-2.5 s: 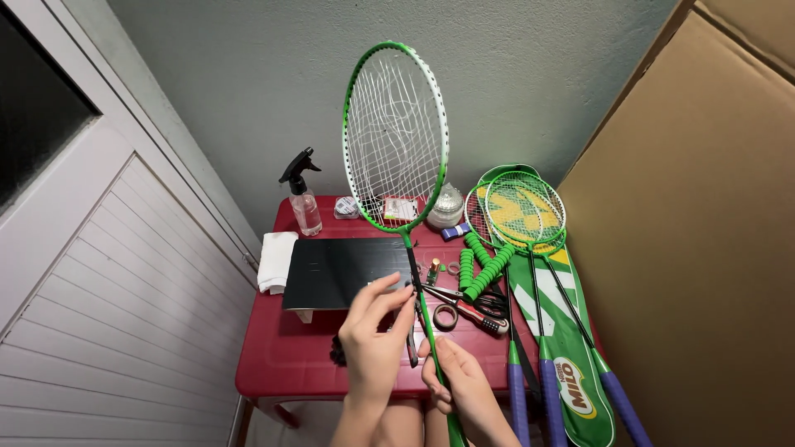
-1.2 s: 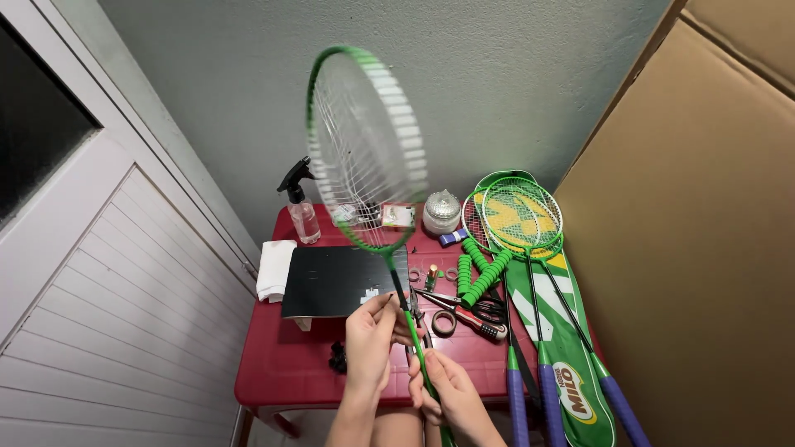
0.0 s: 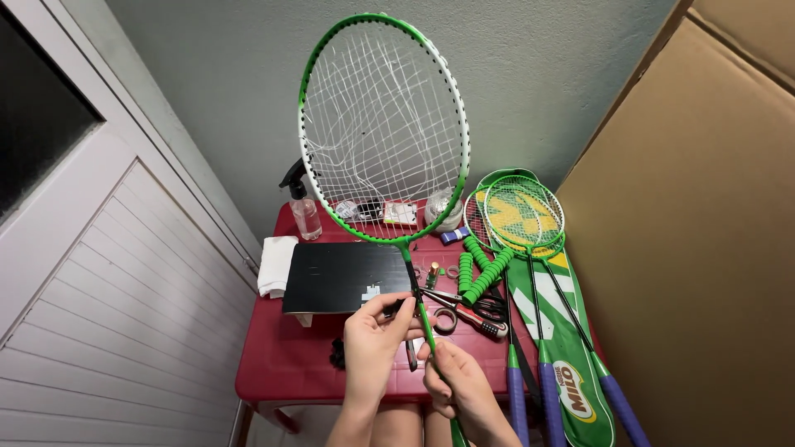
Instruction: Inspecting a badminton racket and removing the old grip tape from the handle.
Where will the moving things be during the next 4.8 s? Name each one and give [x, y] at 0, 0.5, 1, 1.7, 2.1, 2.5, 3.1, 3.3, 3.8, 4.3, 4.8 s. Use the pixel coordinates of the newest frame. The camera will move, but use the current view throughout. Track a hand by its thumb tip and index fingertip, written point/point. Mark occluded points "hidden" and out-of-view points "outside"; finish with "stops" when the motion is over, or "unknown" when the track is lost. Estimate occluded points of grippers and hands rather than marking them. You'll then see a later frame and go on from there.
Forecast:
green and white badminton racket: [388, 149] [378, 166] [385, 155] [375, 162] [384, 157] [391, 161] [373, 171] [373, 167] [369, 174] [384, 162] [396, 155]
right hand: [442, 346]/[422, 358] [445, 345]/[429, 366] [451, 339]/[437, 361] [452, 350]/[437, 371] [442, 342]/[425, 347] [434, 345]/[419, 346] [440, 348]/[418, 356] [445, 344]/[425, 354] [431, 350]/[424, 346] [439, 343]/[418, 357] [443, 337]/[421, 353]

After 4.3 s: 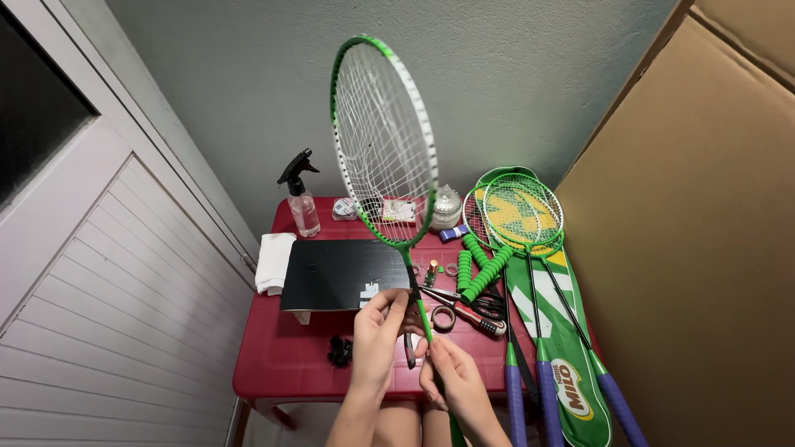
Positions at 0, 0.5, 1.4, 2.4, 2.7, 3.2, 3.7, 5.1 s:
green and white badminton racket: [386, 159] [398, 153] [396, 162] [374, 167] [411, 158] [432, 160] [387, 164] [389, 169]
black grip tape strip: [412, 288] [419, 284] [424, 286] [411, 286] [425, 286] [446, 283] [425, 281] [429, 290]
left hand: [402, 294]/[412, 299] [403, 299]/[415, 287] [412, 302]/[417, 296] [396, 294]/[404, 294] [402, 298]/[408, 292] [406, 315]/[397, 287] [433, 300]/[413, 276] [432, 301]/[431, 302]
right hand: [439, 341]/[418, 355] [443, 335]/[421, 351] [451, 332]/[431, 350] [442, 337]/[418, 348] [444, 333]/[436, 340] [455, 330]/[447, 334] [436, 341]/[438, 337] [439, 342]/[442, 338]

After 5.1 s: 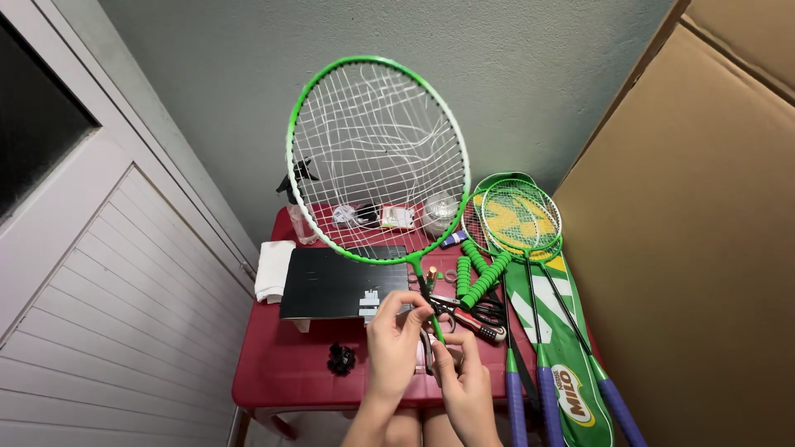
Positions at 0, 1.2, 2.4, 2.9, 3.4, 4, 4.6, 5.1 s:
green and white badminton racket: [383, 176] [379, 182] [372, 178] [378, 184] [381, 190] [409, 173] [394, 170] [375, 182]
black grip tape strip: [425, 296] [419, 293] [415, 292] [408, 294] [402, 301] [421, 290] [417, 299] [415, 296]
left hand: [428, 307]/[427, 308] [420, 308]/[420, 306] [413, 305]/[410, 294] [401, 299]/[408, 298] [397, 303]/[401, 300] [404, 308]/[410, 290] [380, 321]/[417, 286] [411, 303]/[415, 297]
right hand: [437, 347]/[439, 343] [430, 344]/[433, 342] [437, 341]/[430, 347] [435, 342]/[422, 363] [422, 349]/[409, 367] [453, 330]/[432, 350] [454, 338]/[434, 360] [447, 341]/[422, 351]

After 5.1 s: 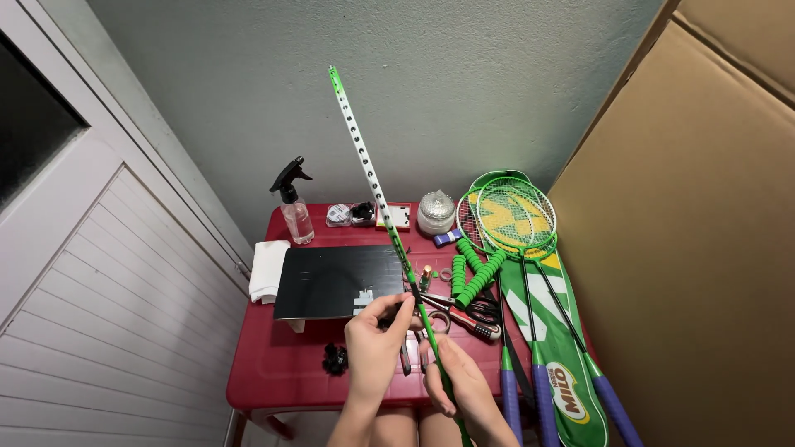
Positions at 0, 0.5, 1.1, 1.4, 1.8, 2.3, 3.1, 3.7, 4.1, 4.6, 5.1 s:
green and white badminton racket: [373, 181] [370, 190] [396, 192] [416, 187] [416, 184] [398, 186] [404, 190] [379, 197] [392, 191] [378, 194] [396, 186]
left hand: [409, 303]/[413, 296] [409, 300]/[410, 300] [396, 297]/[401, 296] [374, 291]/[407, 285] [412, 312]/[409, 286] [411, 304]/[405, 293] [409, 302]/[395, 279] [420, 304]/[409, 297] [398, 293]/[404, 287] [410, 300]/[415, 300] [401, 296]/[405, 295]
right hand: [446, 341]/[421, 351] [431, 349]/[422, 340] [444, 337]/[417, 348] [460, 327]/[432, 339] [458, 330]/[429, 343] [445, 341]/[416, 355] [434, 346]/[438, 340] [430, 342]/[435, 338] [437, 340]/[433, 343] [441, 342]/[432, 345] [442, 341]/[420, 350]

